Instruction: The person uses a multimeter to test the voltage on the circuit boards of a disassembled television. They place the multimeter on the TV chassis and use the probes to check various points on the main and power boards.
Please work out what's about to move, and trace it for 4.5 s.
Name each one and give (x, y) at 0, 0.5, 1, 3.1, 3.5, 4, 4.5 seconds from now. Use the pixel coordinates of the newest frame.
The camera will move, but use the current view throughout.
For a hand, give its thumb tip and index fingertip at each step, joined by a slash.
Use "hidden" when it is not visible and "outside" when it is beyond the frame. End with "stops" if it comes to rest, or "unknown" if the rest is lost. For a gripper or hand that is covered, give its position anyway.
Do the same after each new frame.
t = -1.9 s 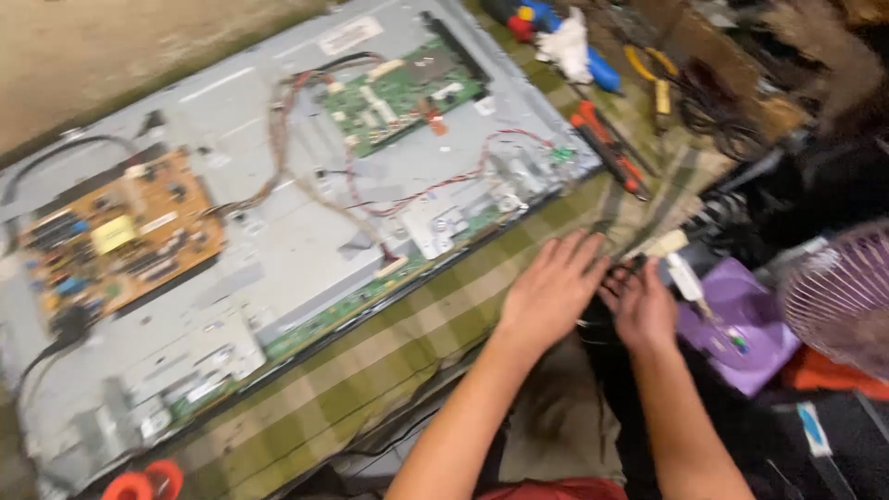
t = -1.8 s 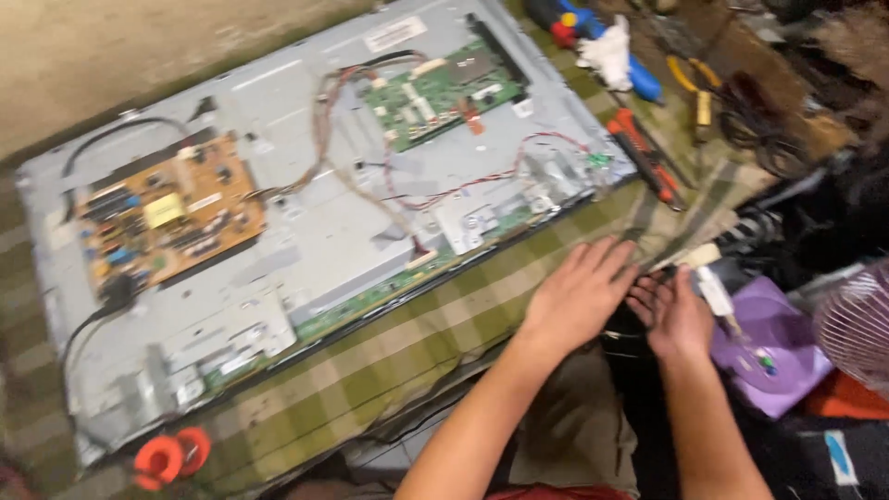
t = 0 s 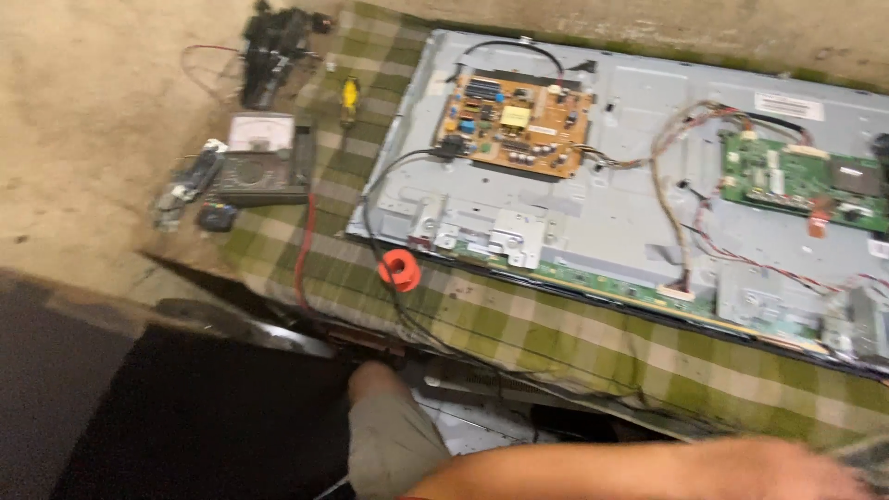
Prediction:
dark gray analog multimeter: (264, 160) (264, 160) (284, 152) (684, 113) stops
red test probe with lead: hidden hidden hidden outside (551, 450) (460, 409) outside
black test probe with lead: hidden hidden hidden hidden outside outside (645, 444)
left hand: outside (295, 118)/(255, 105) (304, 156)/(226, 112) (778, 448)/(759, 383) (549, 475)/(530, 478) (477, 415)/(478, 421) outside

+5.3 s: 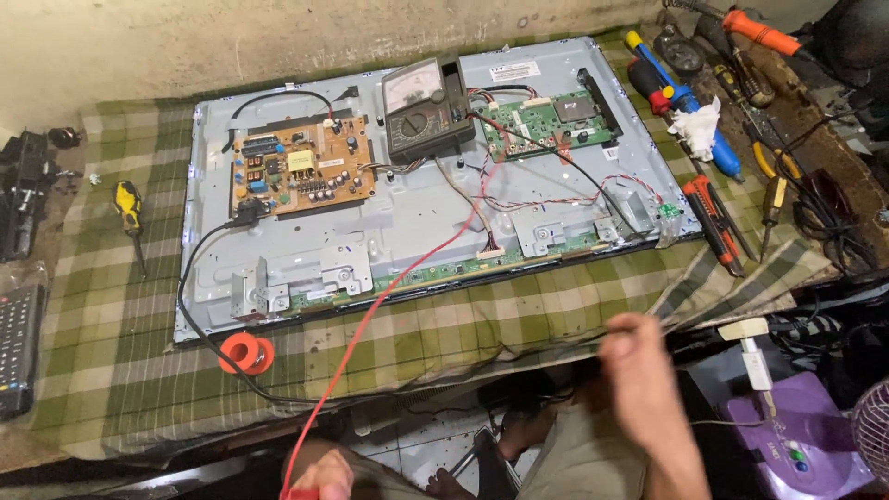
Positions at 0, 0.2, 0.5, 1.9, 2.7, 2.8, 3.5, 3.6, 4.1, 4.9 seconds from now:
red test probe with lead: (301, 493) (463, 477) (491, 478) (374, 366) (377, 365) (375, 368) (358, 355) (359, 358) (359, 355) (438, 168)
black test probe with lead: (618, 331) hidden hidden hidden hidden hidden (723, 136) (728, 148) (703, 163) (691, 167)
left hand: (331, 490)/(342, 487) (417, 494)/outside (489, 481)/(460, 482) (380, 321)/(373, 306) (379, 323)/(373, 308) (379, 325)/(372, 309) (385, 320)/(370, 315) (381, 318)/(370, 315) (374, 320)/(370, 305) (465, 156)/(465, 145)
right hand: (620, 342)/(607, 329) (500, 412)/(482, 388) (566, 485)/(527, 459) (420, 119)/(400, 118) (399, 117)/(415, 110) (421, 79)/(421, 74) (742, 119)/(716, 127) (747, 132)/(719, 140) (730, 147)/(702, 157) (715, 144)/(692, 163)

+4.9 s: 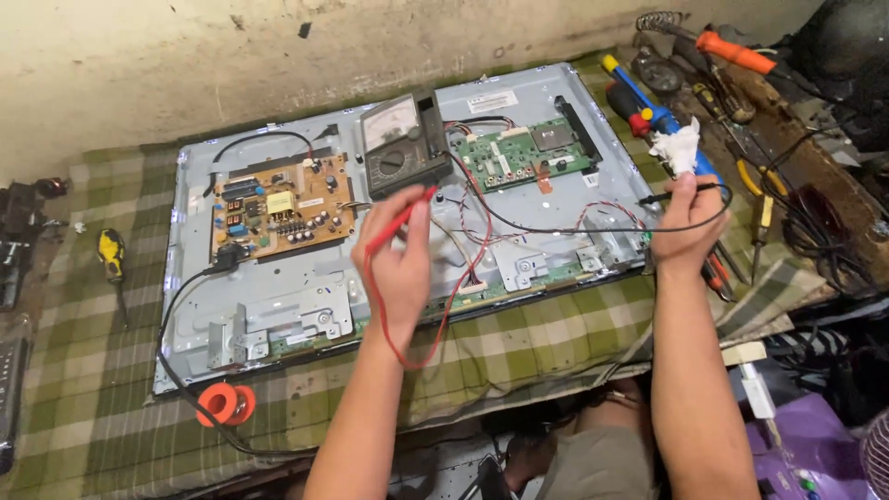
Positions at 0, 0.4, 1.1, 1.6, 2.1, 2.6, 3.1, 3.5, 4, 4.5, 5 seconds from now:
red test probe with lead: (401, 218) (433, 176) (459, 157) (457, 158) (458, 162) stops
left hand: (428, 205)/(428, 193) (454, 170)/(451, 165) (477, 158)/(472, 166) (469, 161)/(468, 168) (468, 168)/(471, 167) stops

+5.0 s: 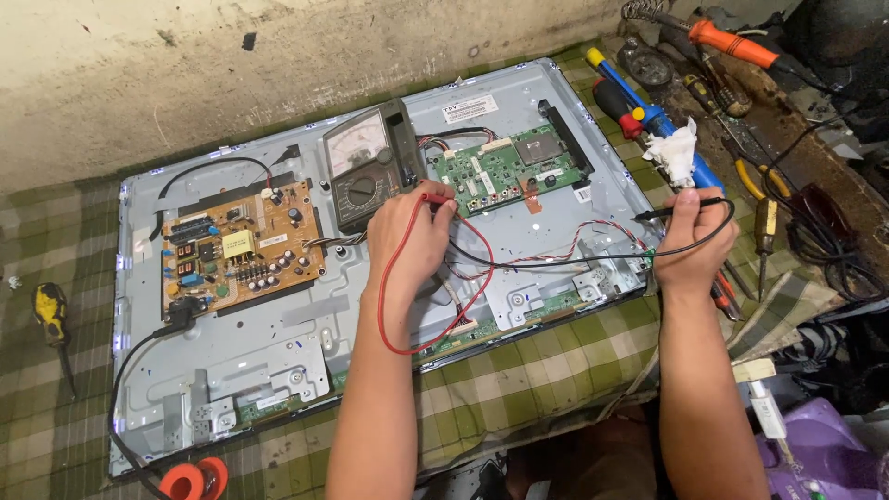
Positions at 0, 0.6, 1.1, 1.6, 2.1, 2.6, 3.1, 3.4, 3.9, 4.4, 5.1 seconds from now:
black test probe with lead: (665, 211) (671, 210) (669, 210) (670, 217) (592, 280) (619, 276) (652, 281) stops
left hand: (446, 203)/(449, 202) (450, 209)/(451, 202) (449, 210)/(451, 202) (450, 209)/(450, 202) (453, 211)/(454, 205) (453, 212)/(452, 204) (452, 210)/(451, 204) (452, 210)/(451, 203) (452, 211)/(452, 203) (451, 210)/(453, 204) (464, 181)/(468, 180)
right hand: (691, 192)/(673, 206) (695, 189)/(668, 208) (695, 189)/(669, 207) (702, 200)/(668, 214) (598, 275)/(592, 273) (623, 268)/(621, 270) (668, 268)/(659, 276) (678, 257)/(659, 272) (684, 249)/(668, 262) (671, 260)/(659, 268) (786, 371)/(784, 350)

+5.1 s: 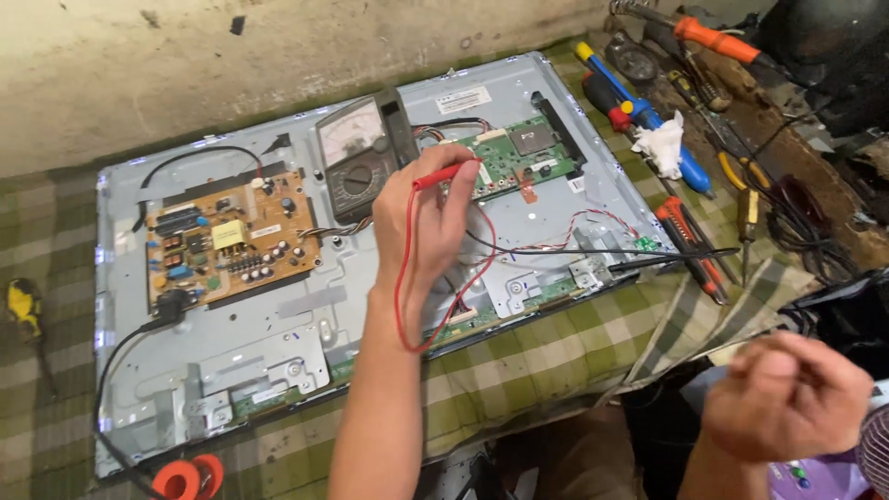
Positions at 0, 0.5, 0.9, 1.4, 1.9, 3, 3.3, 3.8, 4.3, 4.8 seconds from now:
red test probe with lead: (444, 174) (634, 259) (551, 379) (523, 383) (517, 378) (514, 383) stops
left hand: (470, 168)/(471, 169) (597, 264)/(576, 216) (349, 425)/(337, 408) (330, 457)/(333, 450) (331, 459)/(334, 453) (332, 461)/(334, 454) (331, 462)/(332, 454) (332, 461)/(333, 454) (332, 463)/(333, 454) (330, 468)/(332, 457)
right hand: (774, 351)/(770, 331) (646, 274)/(628, 234) (541, 378)/(538, 355) (494, 365)/(492, 358) (490, 360)/(490, 351) (487, 362)/(485, 355) stops

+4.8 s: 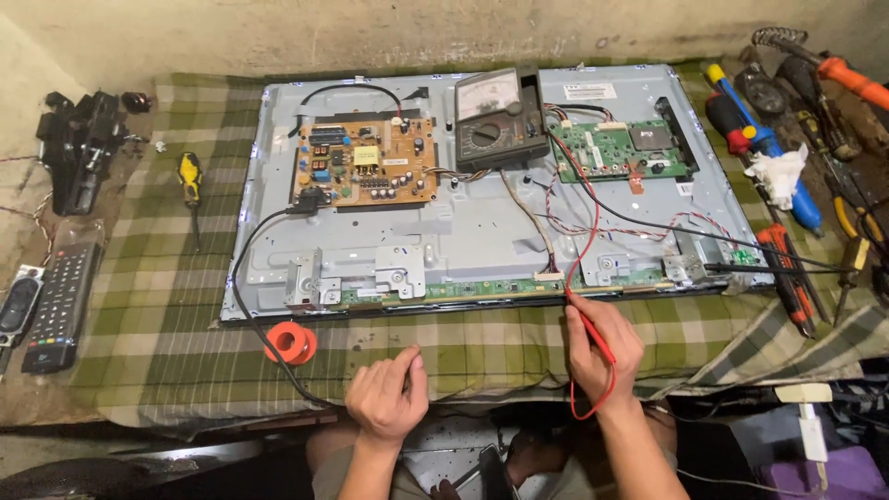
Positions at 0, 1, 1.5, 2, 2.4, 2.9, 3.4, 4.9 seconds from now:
red test probe with lead: (592, 331) (593, 330) (593, 352) (593, 346) (608, 326) (604, 324) (605, 326) (597, 330)
left hand: (415, 356)/(418, 349) (415, 358)/(416, 351) (415, 356)/(419, 351) (415, 357)/(419, 352) (416, 356)/(418, 352) (417, 356)/(419, 350) (417, 358)/(418, 351) (486, 443)/(474, 453)
right hand: (573, 309)/(571, 300) (573, 308)/(573, 301) (575, 336)/(564, 315) (575, 337)/(564, 311) (590, 311)/(589, 301) (588, 311)/(587, 301) (589, 312)/(587, 300) (583, 312)/(576, 306)

